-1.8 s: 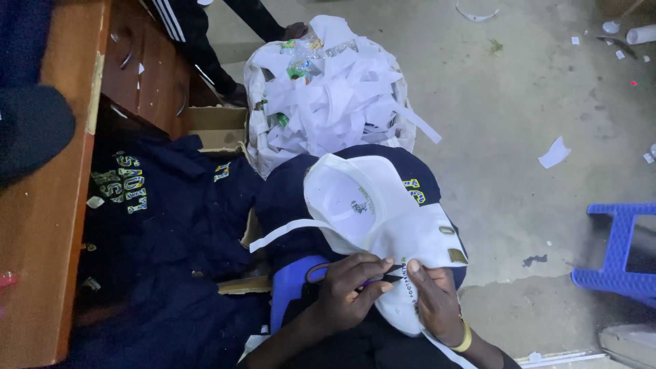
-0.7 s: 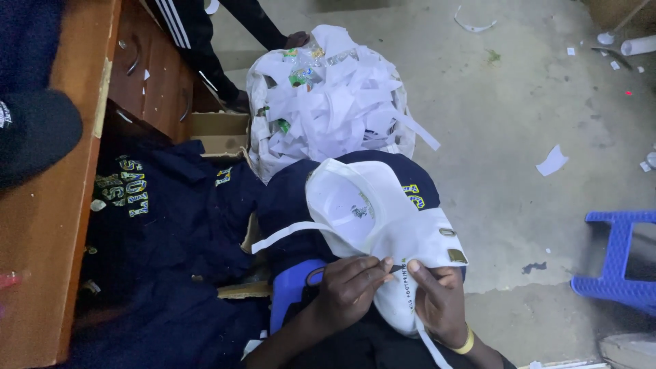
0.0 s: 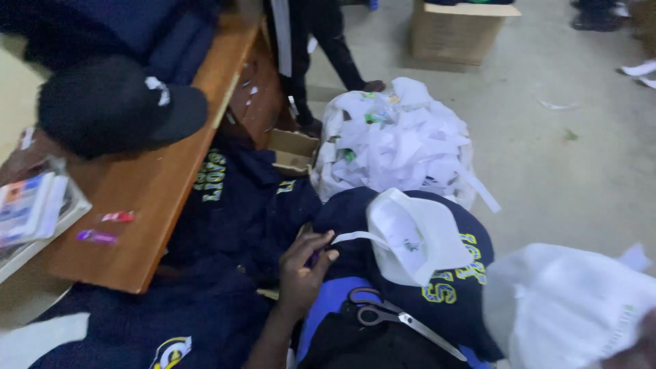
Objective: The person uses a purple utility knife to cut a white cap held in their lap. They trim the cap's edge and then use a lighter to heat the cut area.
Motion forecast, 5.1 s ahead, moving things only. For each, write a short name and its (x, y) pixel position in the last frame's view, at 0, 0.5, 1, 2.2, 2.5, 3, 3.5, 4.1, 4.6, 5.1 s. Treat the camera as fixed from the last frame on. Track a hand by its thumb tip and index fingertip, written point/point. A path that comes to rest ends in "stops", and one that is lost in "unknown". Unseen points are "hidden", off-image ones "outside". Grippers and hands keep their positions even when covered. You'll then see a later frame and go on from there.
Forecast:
white baseball cap: (569, 305) (553, 299) (536, 292) (555, 289) (550, 291) (549, 294) (545, 295) (544, 295) (540, 294) (537, 295)
purple lighter: (96, 237) (96, 237) hidden (543, 272) (531, 277) (520, 272) (525, 269) (528, 263) (525, 254) (516, 250)
left hand: (334, 250)/(333, 235) (202, 187)/(195, 182) (179, 168)/(165, 173) (486, 287)/(484, 319) (484, 288)/(475, 318) (480, 290)/(471, 311) (483, 288)/(479, 312) (484, 287)/(479, 312) (485, 282)/(479, 308) (486, 277)/(481, 305)

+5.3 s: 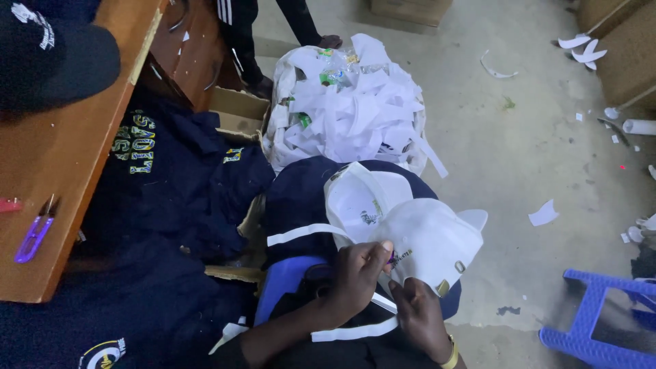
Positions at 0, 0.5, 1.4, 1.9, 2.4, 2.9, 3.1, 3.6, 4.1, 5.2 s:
white baseball cap: (428, 241) (426, 243) (434, 238) (426, 231) (426, 227) (409, 214) (410, 211) (431, 203) hidden hidden
white baseball cap: (363, 204) (363, 204) (363, 204) (363, 204) (367, 219) (358, 206) (362, 208) (389, 220) (448, 221) (431, 227)
purple lighter: (391, 260) (390, 259) (399, 250) (408, 257) (322, 201) (349, 238) (362, 257) (396, 300) (322, 218) (387, 255)
left hand: (384, 246)/(385, 271) (385, 242)/(386, 271) (418, 257)/(418, 262) (421, 280)/(428, 283) (340, 217)/(328, 199) (364, 247)/(361, 241) (372, 265)/(375, 256) (386, 301)/(398, 293) (334, 228)/(336, 233) (384, 245)/(381, 267)
right hand: (392, 283)/(413, 304) (391, 285)/(407, 304) (393, 290)/(408, 291) (412, 287)/(414, 276) (415, 262)/(422, 259) (378, 239)/(362, 237) (378, 234)/(364, 244) (387, 242)/(391, 224) (463, 235)/(472, 216) (415, 267)/(428, 252)

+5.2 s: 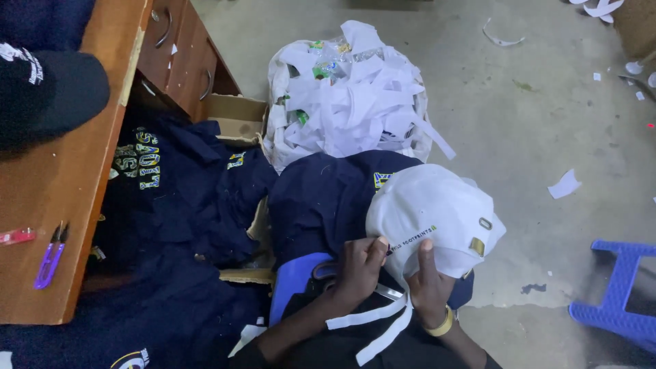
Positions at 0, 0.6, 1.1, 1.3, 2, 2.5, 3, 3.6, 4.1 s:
white baseball cap: (430, 217) (428, 220) (422, 226) (418, 228) (416, 231) (410, 218) (403, 216) (400, 220) (401, 226)
purple lighter: (385, 251) (385, 252) (383, 252) (381, 253) (368, 239) (357, 229) (413, 332) (342, 219) (365, 258)
left hand: (381, 241)/(382, 263) (380, 242)/(379, 265) (378, 239)/(377, 263) (377, 240)/(374, 262) (374, 240)/(372, 262) (367, 234)/(377, 236) (423, 324)/(438, 311) (359, 231)/(372, 219) (365, 243)/(358, 266)
right hand: (417, 260)/(427, 244) (416, 260)/(423, 247) (404, 262)/(424, 244) (399, 262)/(418, 239) (389, 271)/(397, 249) (392, 270)/(395, 248) (415, 245)/(411, 237) (404, 264)/(414, 244) (406, 263)/(419, 241)

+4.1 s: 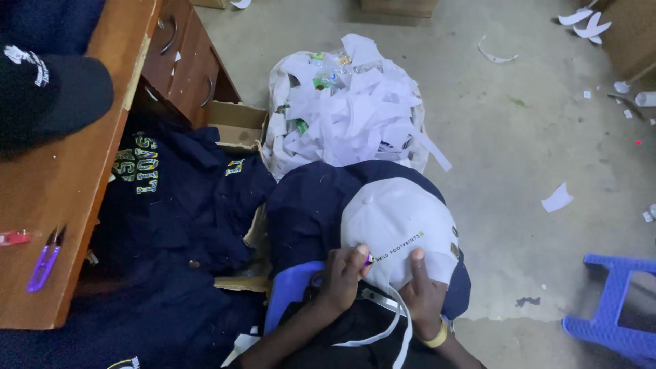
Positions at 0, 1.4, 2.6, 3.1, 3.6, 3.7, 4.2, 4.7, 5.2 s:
white baseball cap: hidden hidden hidden hidden (467, 229) (457, 231) (420, 235) (392, 239) (415, 249)
white baseball cap: (400, 231) (395, 232) hidden (401, 231) (403, 218) (388, 211) (393, 212) (372, 188) (321, 207)
purple lighter: (366, 260) hidden (383, 269) (2, 261) outside stops
left hand: (365, 247)/(358, 269) (374, 247)/(369, 266) (385, 256)/(376, 280) (17, 265)/(14, 260) (258, 262)/(262, 232) (358, 295)/(348, 239) (350, 234)/(361, 219) (313, 218)/(315, 215) (229, 209)/(234, 212)
right hand: (405, 267)/(418, 245) (405, 269)/(411, 257) unknown

